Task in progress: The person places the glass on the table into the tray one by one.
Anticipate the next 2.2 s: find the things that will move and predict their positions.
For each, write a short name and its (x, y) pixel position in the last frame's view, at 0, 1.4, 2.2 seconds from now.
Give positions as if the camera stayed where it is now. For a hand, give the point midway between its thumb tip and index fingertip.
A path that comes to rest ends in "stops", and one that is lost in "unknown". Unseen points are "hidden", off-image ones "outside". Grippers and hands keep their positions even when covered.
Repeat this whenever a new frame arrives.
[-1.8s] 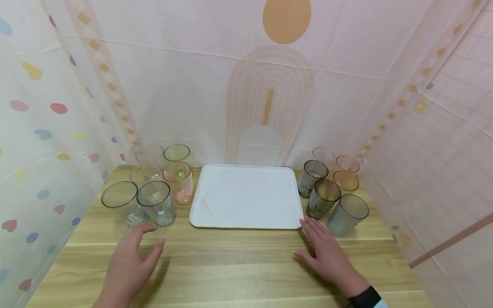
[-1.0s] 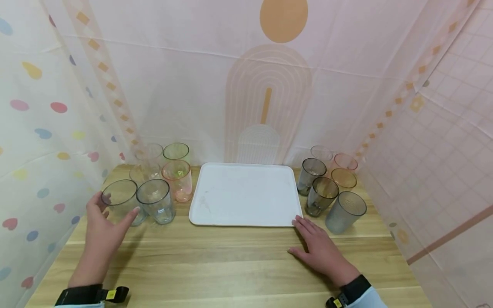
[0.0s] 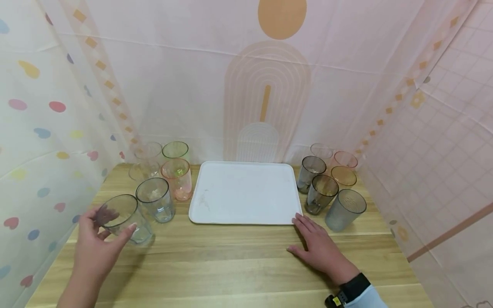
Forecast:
light blue textured glass: (126, 220) (213, 178) (213, 153)
left hand: (113, 213) (201, 175) (200, 147)

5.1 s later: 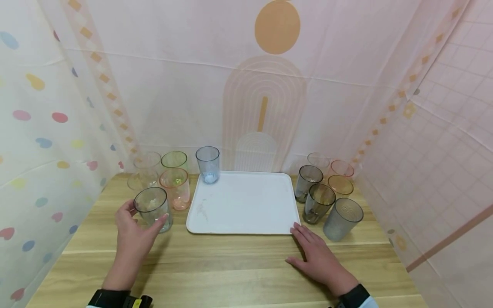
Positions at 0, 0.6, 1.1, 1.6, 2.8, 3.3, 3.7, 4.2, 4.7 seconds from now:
light blue faceted glass: (154, 209) (154, 210) (159, 210) (183, 207) (206, 179) stops
left hand: (140, 206) (141, 206) (146, 206) (170, 203) (192, 176) (192, 176) (192, 177) (193, 180) (191, 197)

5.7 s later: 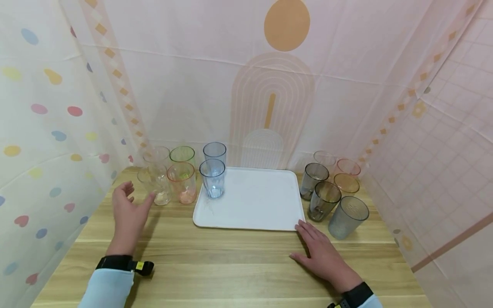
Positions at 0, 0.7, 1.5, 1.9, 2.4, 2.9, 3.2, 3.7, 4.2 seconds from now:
clear patterned glass: (156, 187) (155, 187) (155, 198) (172, 199) (198, 199) (205, 199) stops
left hand: (133, 186) (141, 177) (145, 189) (160, 193) (187, 193) (193, 192) (194, 196) (195, 196) (192, 212)

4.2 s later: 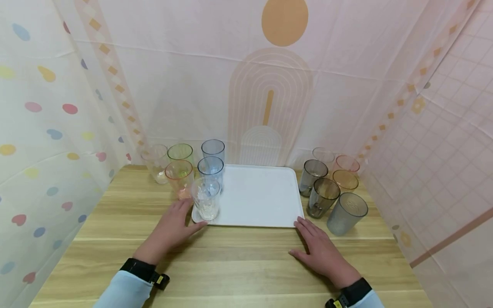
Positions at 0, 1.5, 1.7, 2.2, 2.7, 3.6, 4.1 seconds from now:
frosted blue-gray glass: (347, 214) (347, 214) (347, 214) (347, 216) (334, 220) (263, 189) (249, 166)

